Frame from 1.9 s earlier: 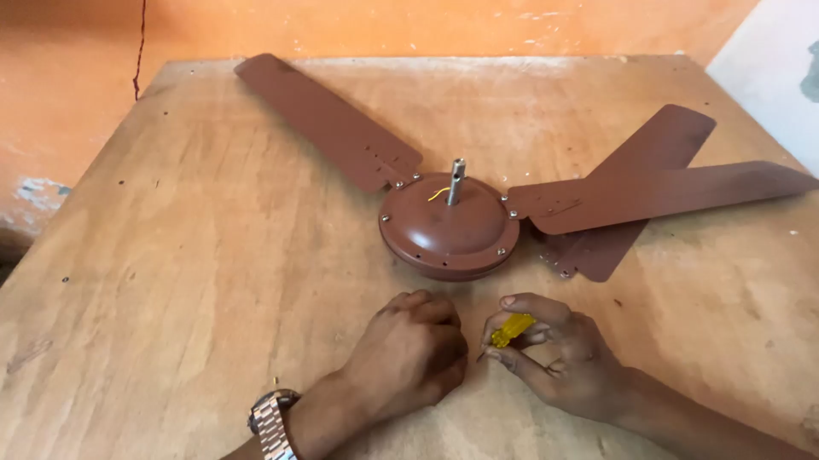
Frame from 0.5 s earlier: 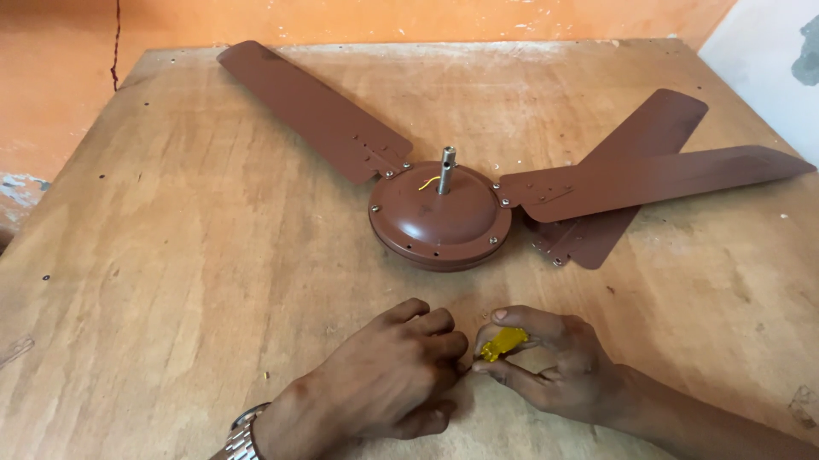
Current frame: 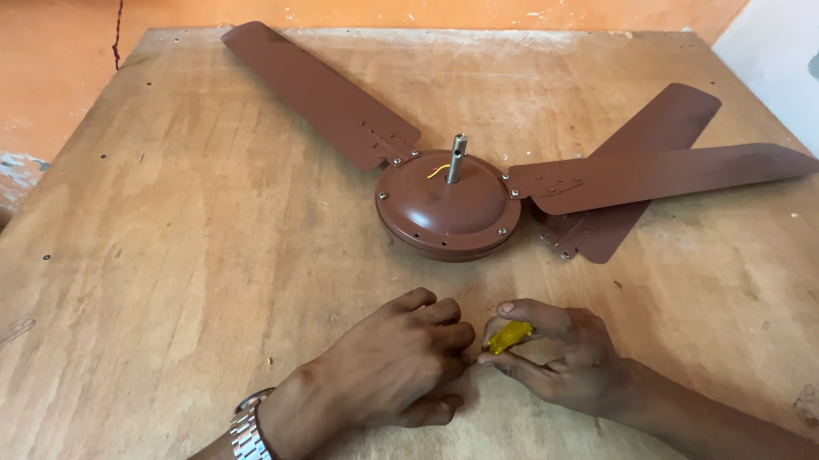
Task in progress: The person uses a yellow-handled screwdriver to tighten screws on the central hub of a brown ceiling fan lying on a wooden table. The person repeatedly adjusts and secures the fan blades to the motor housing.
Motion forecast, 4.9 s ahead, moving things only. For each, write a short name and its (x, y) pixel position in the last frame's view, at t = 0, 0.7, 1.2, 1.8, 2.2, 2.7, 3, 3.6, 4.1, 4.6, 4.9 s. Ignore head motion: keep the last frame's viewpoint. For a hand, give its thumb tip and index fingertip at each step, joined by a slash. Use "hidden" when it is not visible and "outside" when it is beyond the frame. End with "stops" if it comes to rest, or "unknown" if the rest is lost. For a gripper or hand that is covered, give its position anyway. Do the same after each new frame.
yellow-handled screwdriver: (505, 339) (502, 337) (498, 338) hidden hidden hidden hidden (502, 329) (531, 295) (536, 293) (538, 291)
left hand: (452, 411)/(442, 379) (451, 410)/(443, 375) (444, 414)/(437, 375) (541, 371)/(538, 284) (609, 407)/(572, 371) (576, 373)/(581, 359) (568, 369)/(578, 358) (486, 282)/(495, 267) (460, 350)/(472, 343) (466, 353)/(469, 348) (456, 342)/(470, 342)
right hand: (487, 362)/(508, 308) (487, 362)/(503, 310) (484, 360)/(499, 318) (494, 367)/(483, 340) (522, 363)/(512, 351) (535, 347)/(536, 325) (536, 341)/(538, 323) (484, 358)/(501, 305) (510, 321)/(540, 258) (513, 317)/(547, 247) (515, 311)/(551, 246)

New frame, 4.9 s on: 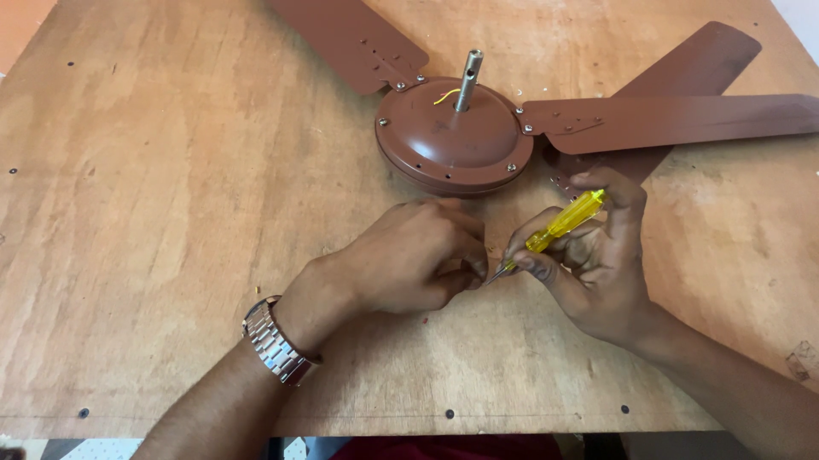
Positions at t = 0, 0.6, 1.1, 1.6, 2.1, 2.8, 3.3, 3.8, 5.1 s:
yellow-handled screwdriver: (550, 233) (524, 245) (516, 250) (517, 250) (510, 248) (515, 235) (520, 234) (526, 225) (516, 247)
left hand: (459, 281)/(473, 281) (451, 281)/(461, 283) (452, 283)/(462, 285) (453, 281)/(460, 283) (448, 278)/(457, 279) (456, 286)/(459, 281) (463, 295)/(458, 282) (449, 292)/(457, 287) (430, 295)/(441, 292)
right hand: (523, 253)/(572, 185) (500, 268)/(532, 215) (495, 271)/(520, 223) (494, 269)/(524, 224) (489, 271)/(515, 224) (498, 263)/(525, 202) (498, 260)/(528, 198) (503, 250)/(535, 187) (497, 270)/(524, 224)

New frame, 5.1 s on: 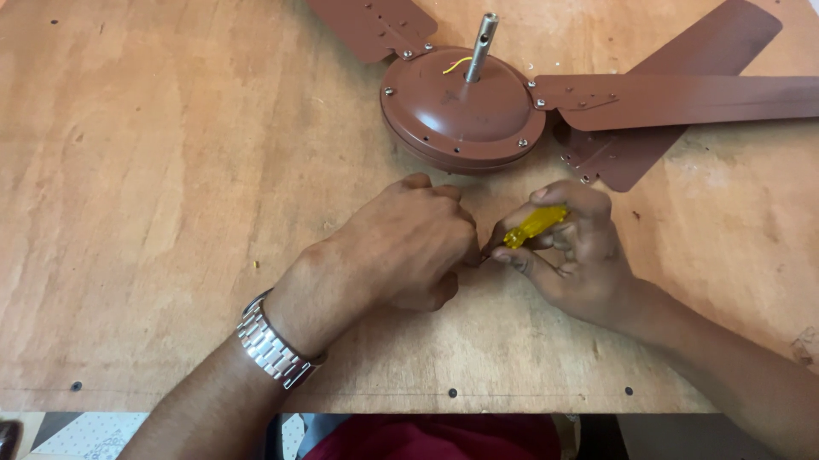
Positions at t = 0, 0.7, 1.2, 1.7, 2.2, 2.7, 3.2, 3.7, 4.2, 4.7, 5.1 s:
yellow-handled screwdriver: (529, 229) (528, 223) (525, 226) (529, 225) (528, 228) (525, 235) (532, 219) (537, 227) (540, 209) (544, 212) (548, 226)
left hand: (437, 277)/(448, 274) (453, 267)/(453, 257) (450, 274)/(453, 264) (446, 279)/(444, 274) (446, 284)/(451, 277) (442, 284)/(444, 277) (460, 277)/(453, 272) (445, 279)/(451, 276) (465, 271)/(459, 272) (467, 305)/(452, 312) (438, 300)/(437, 291)
right hand: (506, 253)/(540, 204) (508, 246)/(529, 187) (506, 249)/(533, 190) (507, 250)/(536, 190) (502, 253)/(535, 194) (502, 258)/(535, 208) (514, 253)/(536, 185) (512, 255)/(543, 195) (519, 242)/(548, 178) (526, 241)/(559, 184) (523, 255)/(561, 204)

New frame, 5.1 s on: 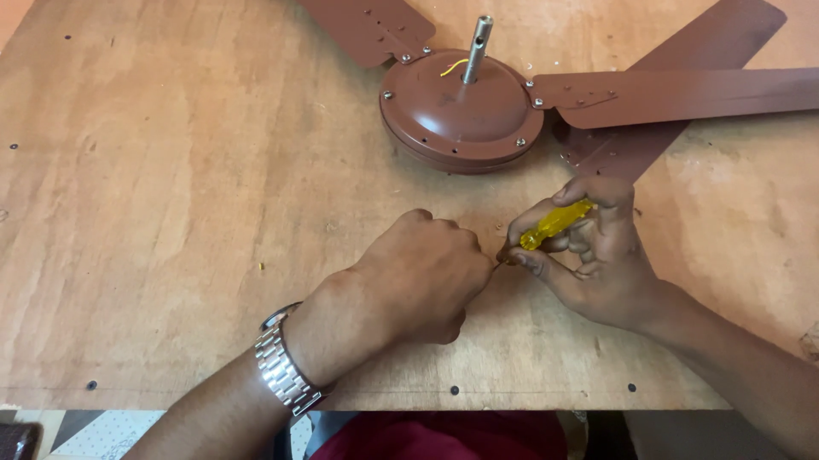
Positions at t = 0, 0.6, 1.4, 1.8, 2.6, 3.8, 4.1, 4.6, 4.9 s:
yellow-handled screwdriver: (548, 227) (540, 231) (544, 235) (541, 235) (537, 236) hidden hidden (530, 229) (549, 211)
left hand: (440, 302)/(438, 294) (442, 301)/(436, 294) (437, 295)/(445, 292) (439, 294)/(448, 291) (436, 297)/(441, 293) (559, 240)/(579, 207) (556, 231)/(582, 206) (504, 244)/(520, 192) (473, 267)/(489, 264)
right hand: (524, 256)/(559, 205) (522, 257)/(552, 206) (518, 256)/(558, 212) (517, 257)/(554, 211) (514, 256)/(548, 213) (506, 266)/(510, 245) (508, 264)/(510, 243) (506, 251)/(536, 200) (522, 235)/(563, 178)

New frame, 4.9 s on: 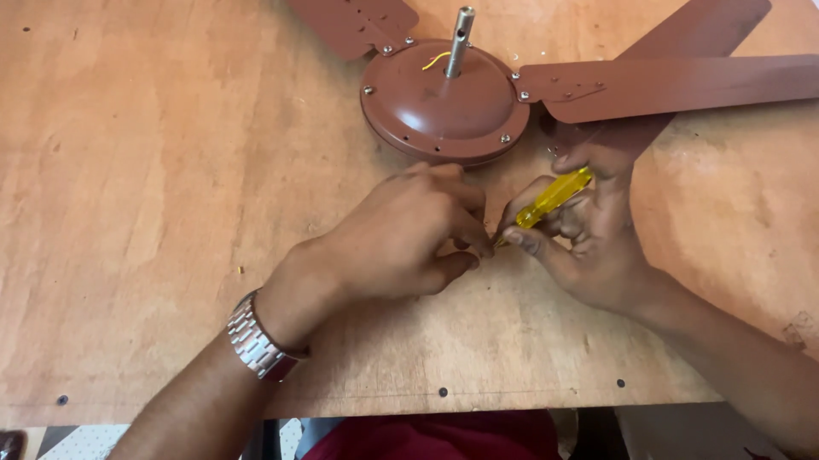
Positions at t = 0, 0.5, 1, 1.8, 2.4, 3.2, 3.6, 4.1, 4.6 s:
yellow-handled screwdriver: (543, 207) (536, 208) (544, 198) (538, 212) (528, 227) (504, 247) (526, 229) (541, 211) (536, 218)
left hand: (465, 265)/(482, 261) (457, 267)/(471, 268) (451, 265)/(465, 258) (446, 272)/(455, 265) (442, 276)/(444, 272) (427, 246)/(439, 237) (435, 265)/(449, 240) (445, 272)/(466, 274) (438, 271)/(463, 272)
right hand: (515, 232)/(558, 173) (511, 236)/(547, 178) (519, 227)/(554, 163) (513, 236)/(548, 182) (502, 248)/(539, 200) (486, 260)/(511, 224) (505, 248)/(536, 207) (513, 236)/(552, 182) (509, 241)/(546, 190)

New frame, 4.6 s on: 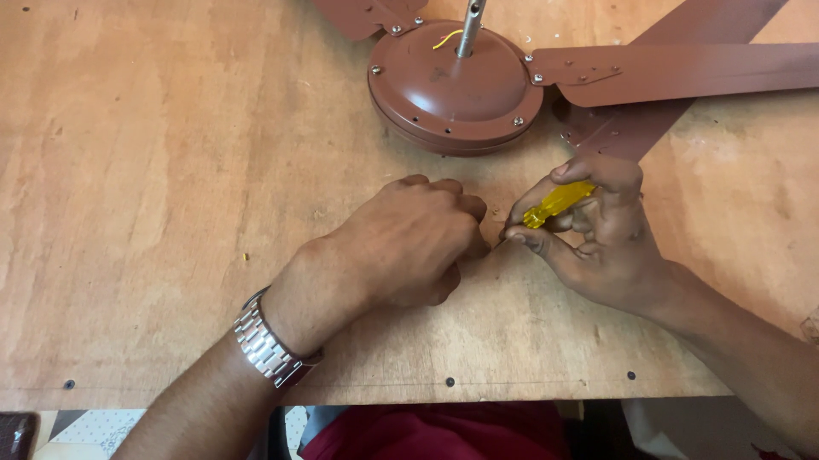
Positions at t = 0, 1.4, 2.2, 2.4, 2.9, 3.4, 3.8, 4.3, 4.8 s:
yellow-handled screwdriver: (549, 208) (527, 232) (539, 206) (542, 196) (552, 203) (546, 215) (542, 216) (543, 217) (557, 199)
left hand: (447, 262)/(472, 263) (441, 261)/(456, 243) (451, 256)/(463, 242) (456, 261)/(467, 248) (446, 265)/(467, 265) (441, 270)/(449, 264) (443, 273)/(449, 262) (444, 273)/(458, 267) (448, 271)/(469, 267)
right hand: (520, 232)/(561, 180) (507, 245)/(532, 211) (521, 224)/(550, 179) (526, 218)/(552, 166) (527, 230)/(561, 174) (522, 236)/(559, 194) (519, 238)/(552, 195) (517, 237)/(553, 197) (528, 225)/(572, 170)

